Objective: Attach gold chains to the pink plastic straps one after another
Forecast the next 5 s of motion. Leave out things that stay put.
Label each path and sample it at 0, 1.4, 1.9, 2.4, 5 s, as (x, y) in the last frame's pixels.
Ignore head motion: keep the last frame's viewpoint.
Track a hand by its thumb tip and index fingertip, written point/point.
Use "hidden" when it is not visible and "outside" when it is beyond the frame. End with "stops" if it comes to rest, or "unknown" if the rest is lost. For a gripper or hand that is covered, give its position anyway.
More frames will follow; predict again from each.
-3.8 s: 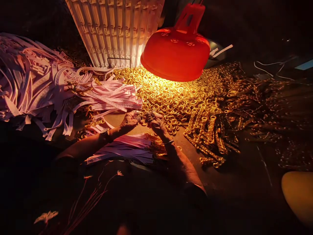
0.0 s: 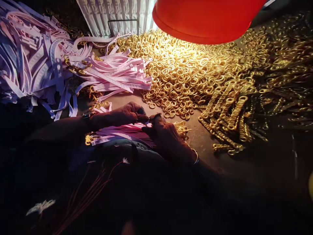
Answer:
gold chain: (153, 120) (169, 128) hidden hidden hidden
pink plastic strap: hidden hidden (124, 83) (135, 92) (147, 94)
gold chain: hidden hidden (222, 102) hidden (164, 95)
left hand: (152, 120)/(143, 121) (122, 121)/(120, 120) (123, 89)/(126, 91) (136, 101)/(138, 99) (156, 97)/(155, 96)
right hand: (144, 126)/(149, 122) (181, 120)/(178, 120) (204, 117)/(210, 114) unknown

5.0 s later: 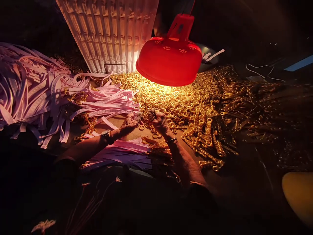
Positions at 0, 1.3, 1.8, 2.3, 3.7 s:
pink plastic strap: (136, 119) (136, 123) (131, 127) (133, 125) (133, 137)
gold chain: (150, 119) (146, 127) (151, 123) (146, 125) (146, 141)
left hand: (143, 121)/(142, 120) (142, 131)/(136, 129) (147, 129)/(137, 130) (144, 122)/(138, 126) (132, 135)/(129, 138)
right hand: (148, 112)/(148, 117) (144, 127)/(145, 128) (165, 112)/(163, 117) (147, 120)/(147, 124) (148, 134)/(151, 140)

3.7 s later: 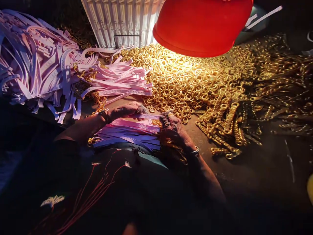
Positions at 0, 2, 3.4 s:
pink plastic strap: (144, 117) (115, 127) (135, 107)
gold chain: (158, 122) (149, 148) hidden
left hand: (144, 115)/(140, 118) (150, 150)/(141, 150) (127, 88)/(120, 88)
right hand: (160, 115)/(163, 122) (137, 150)/(143, 150) unknown

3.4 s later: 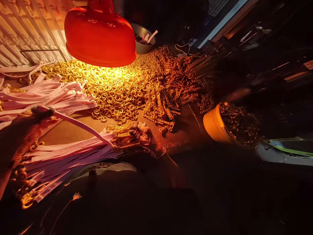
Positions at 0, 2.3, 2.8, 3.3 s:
pink plastic strap: (81, 125) hidden hidden (98, 146)

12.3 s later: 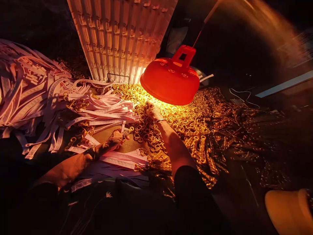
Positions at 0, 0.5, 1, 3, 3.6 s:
pink plastic strap: (122, 129) (123, 131) (99, 143) stops
gold chain: hidden hidden hidden (150, 133) (142, 136)
left hand: (132, 134)/(128, 137) (133, 135)/(131, 136) (143, 139)/(141, 139) (136, 129)/(134, 134) (139, 134)/(137, 134)

